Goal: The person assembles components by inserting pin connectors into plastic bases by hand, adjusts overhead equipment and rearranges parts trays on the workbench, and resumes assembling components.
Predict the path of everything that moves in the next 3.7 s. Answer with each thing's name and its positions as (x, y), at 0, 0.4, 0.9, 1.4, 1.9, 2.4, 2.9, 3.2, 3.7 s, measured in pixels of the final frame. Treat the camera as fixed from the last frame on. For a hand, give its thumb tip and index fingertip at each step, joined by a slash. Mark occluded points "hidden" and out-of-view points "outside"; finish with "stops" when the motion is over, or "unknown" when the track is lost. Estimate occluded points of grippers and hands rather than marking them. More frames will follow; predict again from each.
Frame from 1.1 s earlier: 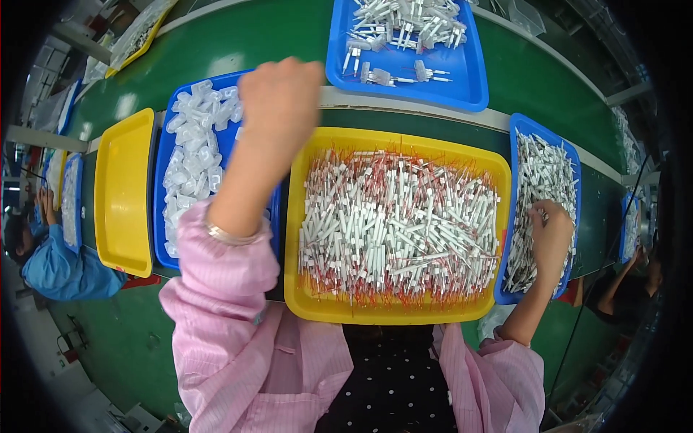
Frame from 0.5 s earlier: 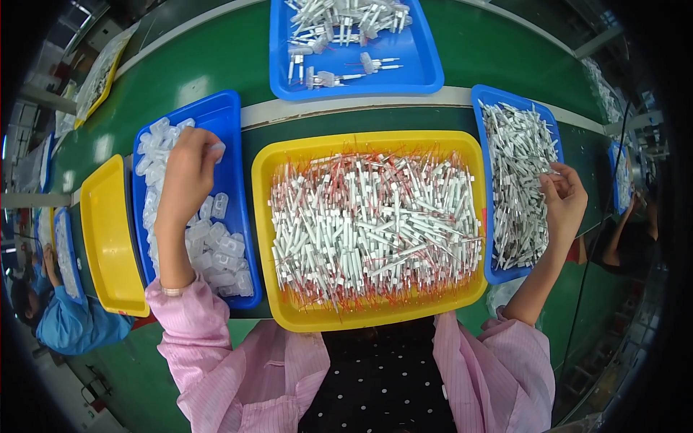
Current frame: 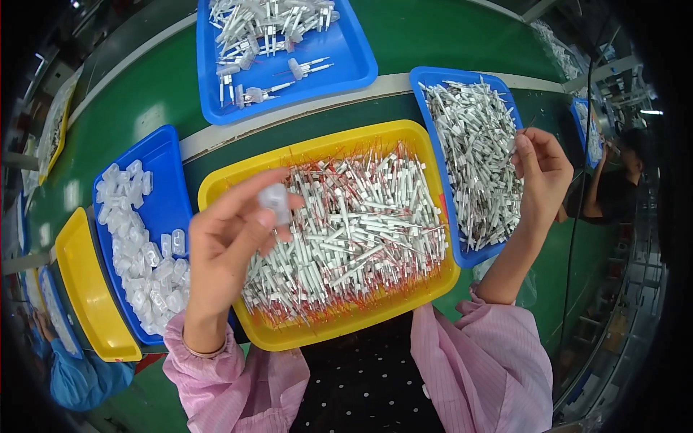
translucent plastic base: (275, 204) (290, 207) (282, 217) (287, 216) (292, 221) (310, 234) (279, 204) (251, 182) (266, 194)
white pin connector with dark lead: (515, 142) (365, 212) (347, 209) (340, 220) (337, 221) (337, 229) (318, 203) (291, 167) (295, 187)
left hand: (266, 211)/(276, 171) (282, 218)/(293, 168) (275, 232)/(288, 182) (288, 236)/(293, 187) (292, 241)/(294, 191) (311, 259)/(311, 220) (295, 228)/(283, 196) (254, 195)/(243, 169) (257, 211)/(269, 174)
right hand: (516, 138)/(517, 134) (372, 209)/(363, 193) (366, 215)/(366, 197) (369, 227)/(362, 209) (371, 232)/(355, 215) (354, 228)/(347, 221) (371, 216)/(368, 201) (389, 269)/(389, 262) (402, 256)/(386, 222)

